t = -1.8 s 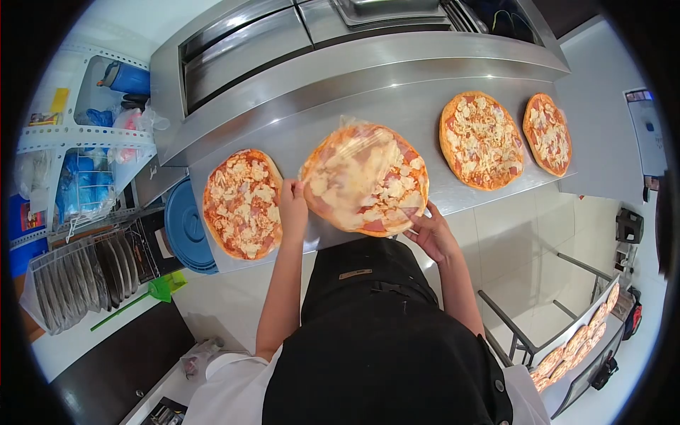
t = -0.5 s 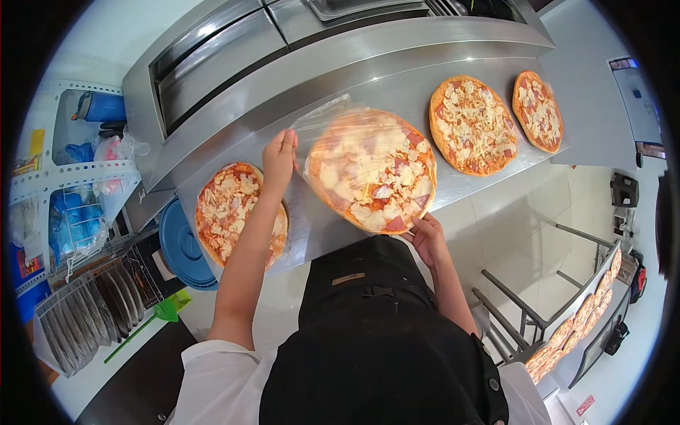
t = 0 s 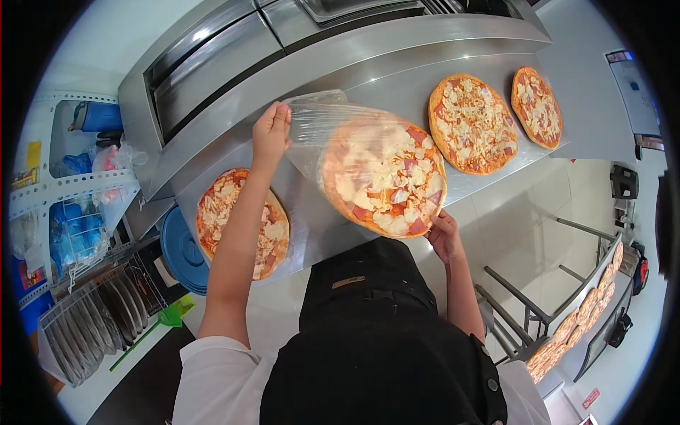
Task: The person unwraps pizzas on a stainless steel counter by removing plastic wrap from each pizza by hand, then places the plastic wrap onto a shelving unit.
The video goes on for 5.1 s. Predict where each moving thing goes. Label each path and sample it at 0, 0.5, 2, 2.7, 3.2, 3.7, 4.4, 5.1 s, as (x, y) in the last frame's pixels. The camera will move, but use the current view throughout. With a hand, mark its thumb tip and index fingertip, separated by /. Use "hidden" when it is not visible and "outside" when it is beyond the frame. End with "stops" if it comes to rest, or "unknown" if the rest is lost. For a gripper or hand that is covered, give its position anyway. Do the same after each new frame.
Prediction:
ham and cheese pizza: (384, 175) (384, 185) (360, 165) stops
clear plastic wrap: (331, 140) (311, 122) (286, 133) (523, 221) (595, 215) hidden hidden outside
left hand: (282, 106)/(288, 122) (260, 53)/(266, 64) outside/(261, 2) (271, 178)/(472, 84) (444, 252)/(567, 178) unknown
right hand: (433, 217)/(425, 207) (431, 223)/(423, 212) (460, 66)/(350, 140) (595, 157)/(559, 150) (637, 183)/(642, 163) unknown

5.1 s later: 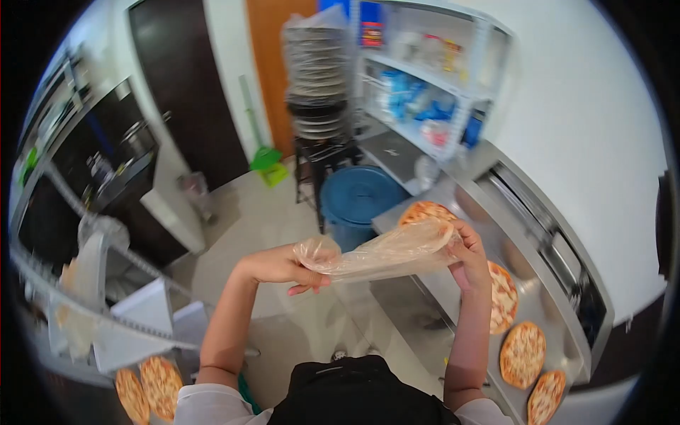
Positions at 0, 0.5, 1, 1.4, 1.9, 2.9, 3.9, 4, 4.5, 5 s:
clear plastic wrap: (380, 253) (144, 310) hidden hidden (52, 312) hidden hidden hidden hidden hidden
clear plastic wrap: (428, 218) (428, 218) (428, 218) (428, 218) (428, 218) (428, 218) (428, 236) (428, 235) (429, 231) (424, 240)
left hand: (318, 290)/(331, 274) (140, 357)/(119, 333) unknown
right hand: (446, 244)/(445, 228) (183, 263)/(175, 258) (86, 350)/(78, 347) (95, 344)/(91, 343) (100, 340)/(96, 339) (366, 306)/(353, 292) (432, 258)/(430, 259) (435, 257)/(433, 257) (443, 268)/(441, 268) (438, 274)/(437, 278)

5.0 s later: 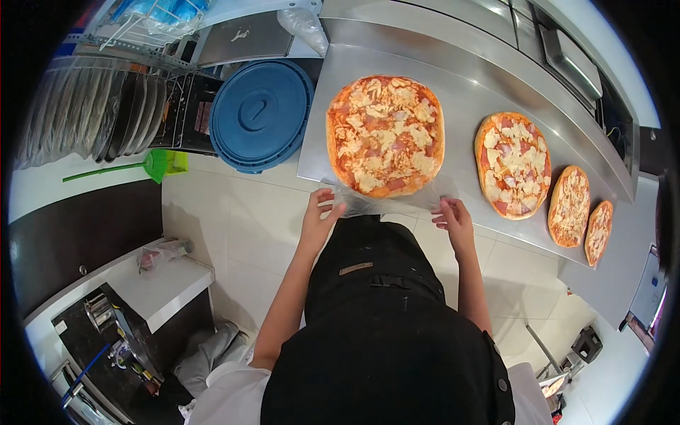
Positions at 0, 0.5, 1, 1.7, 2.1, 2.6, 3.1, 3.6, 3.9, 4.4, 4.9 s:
ham and cheese pizza: (386, 136) (392, 132) (391, 143) (399, 148) (404, 146) (408, 141) (412, 140) (416, 139) (416, 138) (424, 143) (408, 134)
clear plastic wrap: (386, 151) (393, 150) (391, 157) (402, 163) (409, 165) (413, 161) (430, 168) (420, 165) (418, 158) (431, 150) (423, 145)
left hand: (337, 203)/(336, 198) (326, 184)/(330, 183) (336, 195)/(338, 193) (396, 211)/(393, 200) (407, 193)/(404, 190) (427, 182)/(421, 185) (444, 190)/(465, 156) (481, 171)/(472, 165) (476, 138)/(468, 132) (432, 122)/(436, 115) (412, 171)/(408, 165)
right hand: (442, 205)/(443, 208) (464, 185)/(463, 189) (458, 196)/(451, 200) (435, 228)/(432, 219) (404, 229)/(399, 223) (407, 214)/(410, 205) (412, 209)/(421, 199) (440, 189)/(445, 185) (447, 177)/(445, 178) (454, 186)/(445, 181) (419, 197)/(416, 184)

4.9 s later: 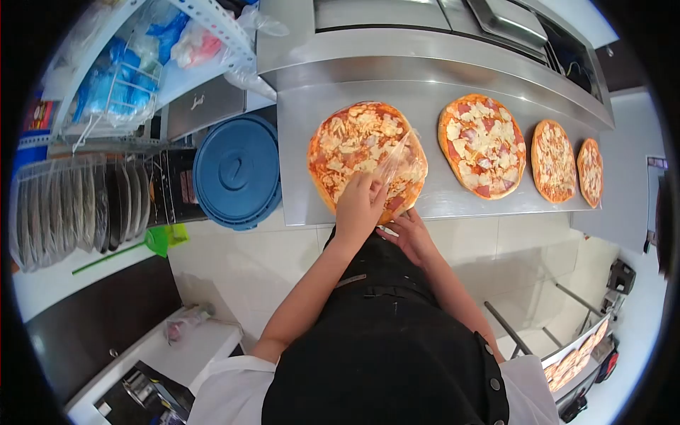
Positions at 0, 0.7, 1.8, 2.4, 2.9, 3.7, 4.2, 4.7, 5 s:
ham and cheese pizza: (368, 161) (376, 167) (368, 169) (366, 161) (384, 159) (390, 159) (392, 147) (381, 149) (378, 151)
clear plastic wrap: (387, 165) (384, 175) (364, 175) (355, 170) (376, 163) (395, 161) (372, 140) (366, 142) (361, 143)
left hand: (384, 192)/(378, 188) (367, 187)/(360, 193) (307, 178)/(313, 184) (303, 154)/(310, 167) (368, 135)/(358, 137) (428, 127)/(418, 132) (394, 89)/(384, 96) (337, 146)/(333, 161) (318, 138)/(323, 151)
right hand: (398, 214)/(393, 201) (396, 215)/(390, 203) (404, 211)/(395, 203) (390, 210)/(388, 202) (402, 214)/(401, 206) (431, 181)/(428, 188) (432, 165)/(427, 171) (418, 190)/(410, 186) (418, 189)/(413, 187)

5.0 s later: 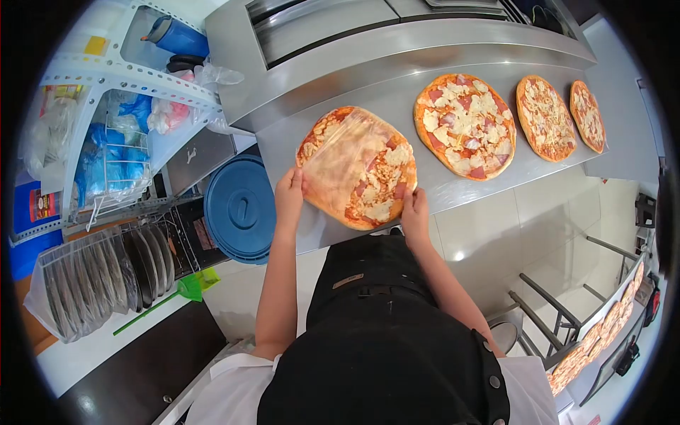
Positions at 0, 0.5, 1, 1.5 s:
clear plastic wrap: (340, 163) (326, 156) (331, 151) (336, 151)
left hand: (299, 170)/(306, 181) (272, 137)/(280, 145) (332, 102)/(327, 116) (352, 102)/(344, 117)
right hand: (408, 191)/(404, 190) (427, 189)/(420, 188) (425, 159)/(417, 166) (399, 123)/(400, 127)

